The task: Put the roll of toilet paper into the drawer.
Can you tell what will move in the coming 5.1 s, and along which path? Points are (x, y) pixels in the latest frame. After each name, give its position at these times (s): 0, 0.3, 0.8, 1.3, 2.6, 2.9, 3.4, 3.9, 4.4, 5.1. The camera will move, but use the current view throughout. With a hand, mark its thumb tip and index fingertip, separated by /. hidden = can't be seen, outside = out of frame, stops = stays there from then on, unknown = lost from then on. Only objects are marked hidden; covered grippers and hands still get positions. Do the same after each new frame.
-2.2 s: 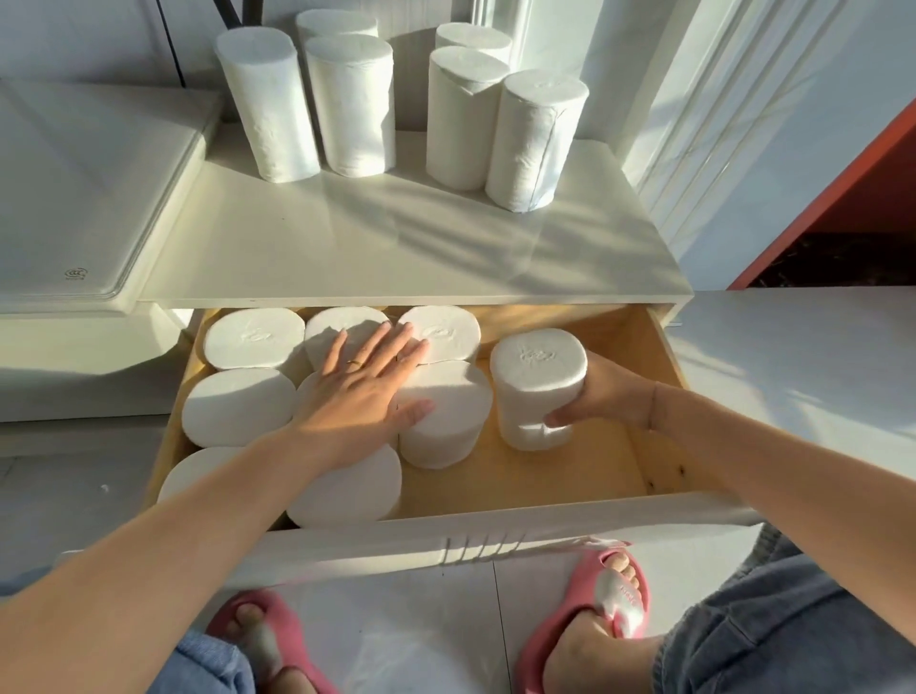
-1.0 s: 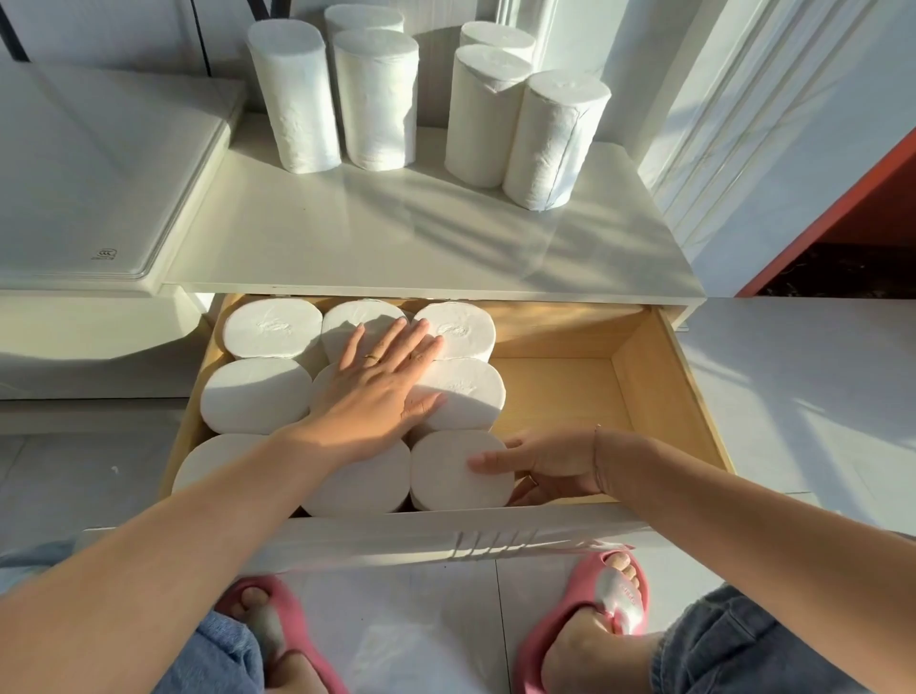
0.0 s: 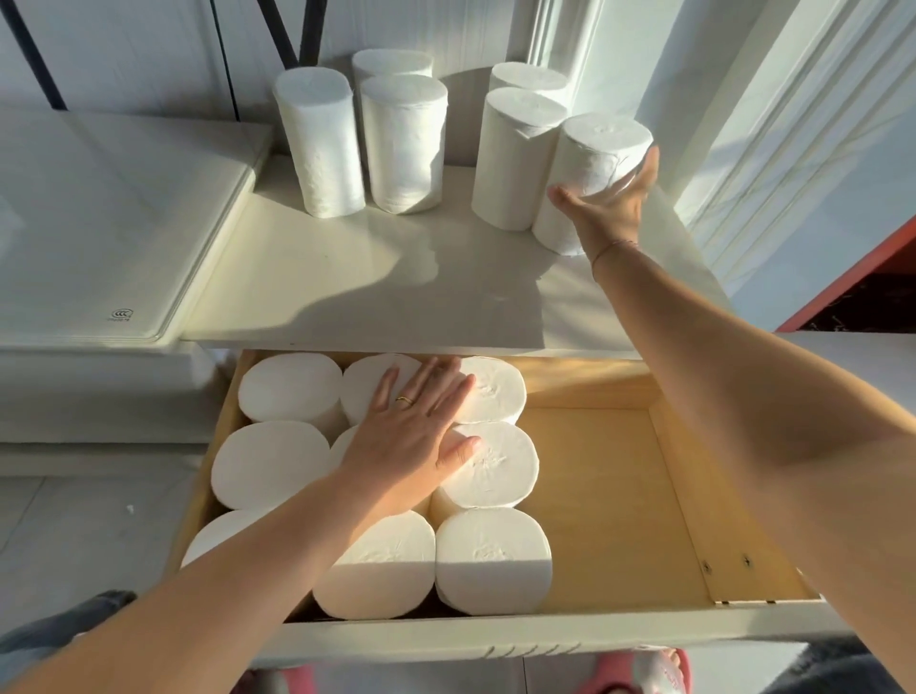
white toilet paper roll: (591, 183) (592, 195) (644, 375) (581, 441) (565, 403) stops
white toilet paper roll: (514, 160) (514, 160) (514, 160) (514, 160) (514, 160) (514, 160) (514, 160) (528, 186) (723, 398) (618, 511)
left hand: (477, 435)/(470, 365) (474, 432)/(469, 366) (476, 439)/(470, 373) (477, 447)/(472, 380) (509, 435)/(505, 372) (516, 440)/(501, 374) (526, 433)/(523, 365) (523, 434)/(520, 365) (527, 443)/(507, 390) (524, 442)/(512, 375)
right hand: (552, 186)/(646, 154) (558, 197)/(633, 157) (617, 420)/(662, 302) (569, 485)/(595, 389) (562, 394)/(556, 415) (644, 338)/(662, 361) (507, 190)/(569, 165) (503, 212)/(539, 168) (721, 459)/(688, 367) (650, 573)/(620, 518)

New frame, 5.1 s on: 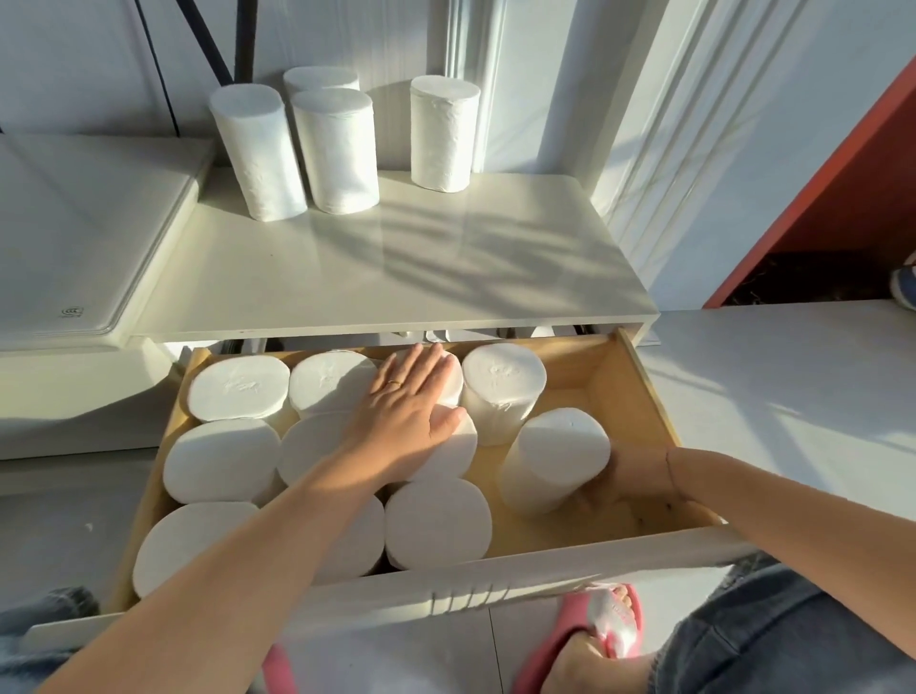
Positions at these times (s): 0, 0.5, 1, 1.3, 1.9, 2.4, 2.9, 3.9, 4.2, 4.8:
white toilet paper roll: (552, 459) (518, 449) stops
white toilet paper roll: (336, 152) (336, 152) (336, 152) (336, 152) (336, 146) (357, 171) (551, 282) (579, 417) (604, 458) (559, 512)
left hand: (462, 403)/(448, 347) (461, 404)/(449, 347) (445, 398)/(441, 343) (434, 401)/(434, 342) (417, 385)/(419, 329) (416, 389)/(418, 334) (419, 393)/(418, 340) (488, 442)/(479, 371) (514, 467)/(518, 377) (512, 434)/(504, 366)
right hand: (581, 508)/(555, 466) (521, 437)/(514, 441) (512, 396)/(549, 390) (387, 265)/(416, 232) (307, 172)/(376, 134) (332, 194)/(381, 168) (535, 323)/(536, 253) (557, 380)/(541, 370) (588, 413)/(573, 414) (574, 490)/(567, 502)

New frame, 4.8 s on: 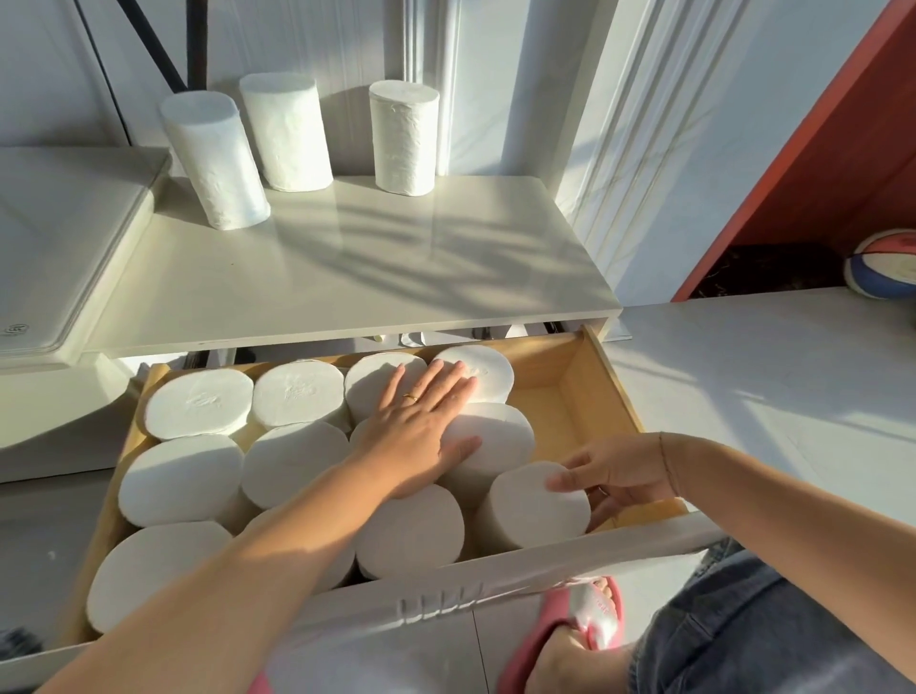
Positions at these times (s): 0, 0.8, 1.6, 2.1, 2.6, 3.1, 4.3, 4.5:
white toilet paper roll: (532, 508) (503, 510) stops
white toilet paper roll: (404, 137) (404, 137) (404, 137) (406, 136) (432, 173) (581, 303) (544, 373) (539, 366)
left hand: (481, 432)/(472, 366) (479, 459)/(473, 374) (373, 365)/(359, 315) (371, 317)/(350, 292) (366, 317)/(347, 290) (472, 375)/(455, 321) (476, 405)/(468, 348) (447, 407)/(438, 352)
right hand: (544, 484)/(539, 498) (509, 495)/(509, 502) (413, 222)/(438, 202) (395, 160)/(431, 144) (417, 203)/(439, 165) (580, 355)/(565, 285) (539, 403)/(561, 334) (523, 392)/(551, 319)

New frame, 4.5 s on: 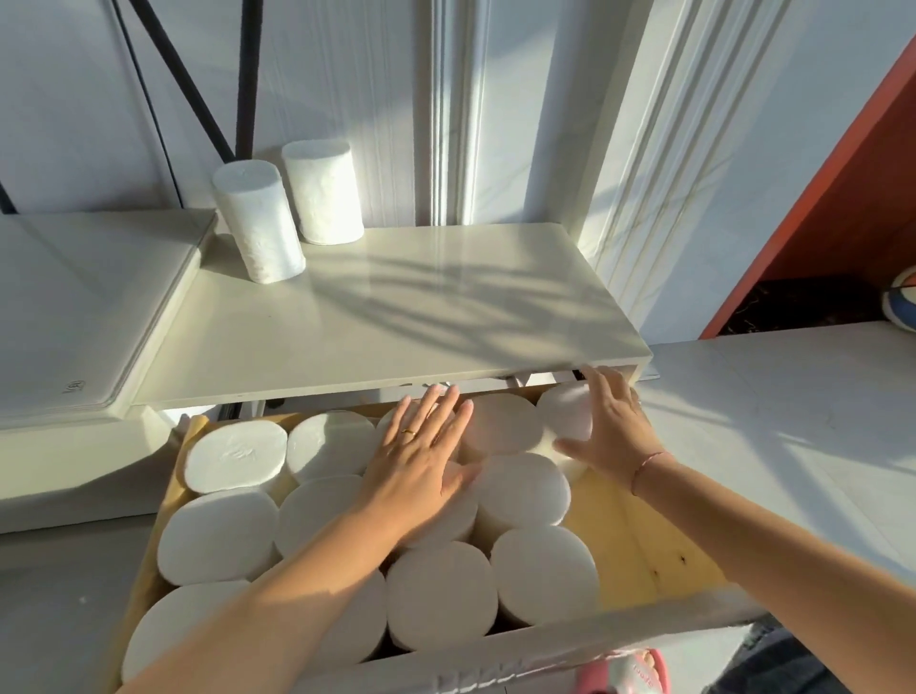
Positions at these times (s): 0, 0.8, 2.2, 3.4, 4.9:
white toilet paper roll: (259, 220) (251, 216) (567, 389) (598, 484) hidden
left hand: (475, 458)/(465, 401) (323, 378)/(297, 347) (491, 431)/(467, 368) (584, 475)/(584, 423) (369, 370)/(348, 347)
right hand: (552, 441)/(578, 366) (244, 255)/(309, 217) (585, 421)/(550, 348) (604, 478)/(611, 436) (289, 196)/(356, 162)

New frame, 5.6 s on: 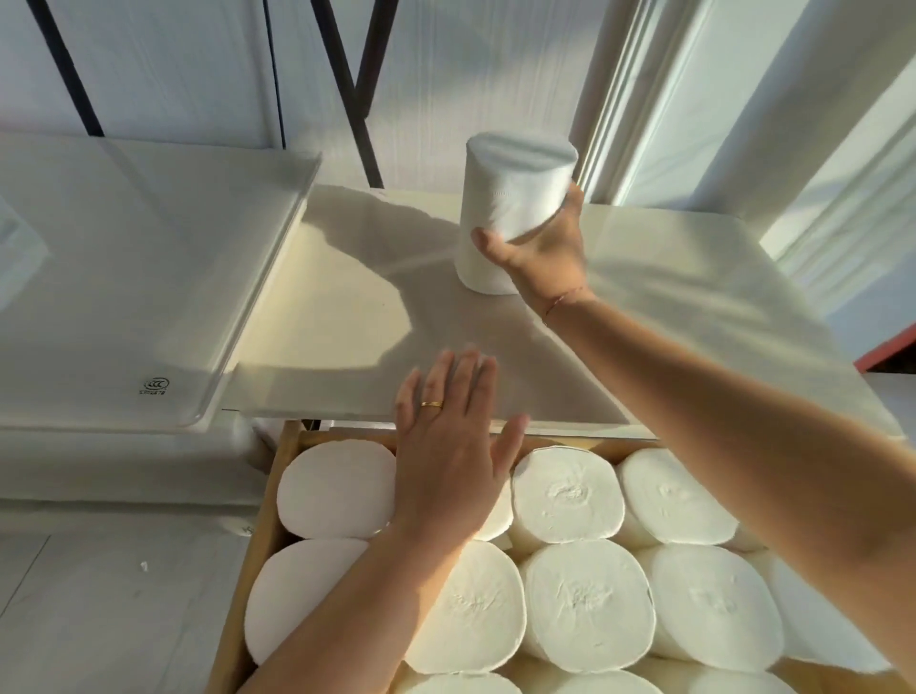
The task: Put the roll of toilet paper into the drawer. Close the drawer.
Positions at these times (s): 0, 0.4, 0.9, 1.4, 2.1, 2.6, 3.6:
white toilet paper roll: (512, 212) (897, 497) outside outside outside outside hidden
wooden drawer with white front: (580, 608) (580, 608) (580, 608) (580, 608) (580, 608) (580, 608) (570, 499)
left hand: (517, 408)/(486, 366) (856, 568)/(757, 402) outside outside outside outside (516, 500)/(515, 415)
right hand: (474, 229)/(538, 186) (801, 516)/(828, 374) outside outside outside outside (617, 491)/(669, 399)

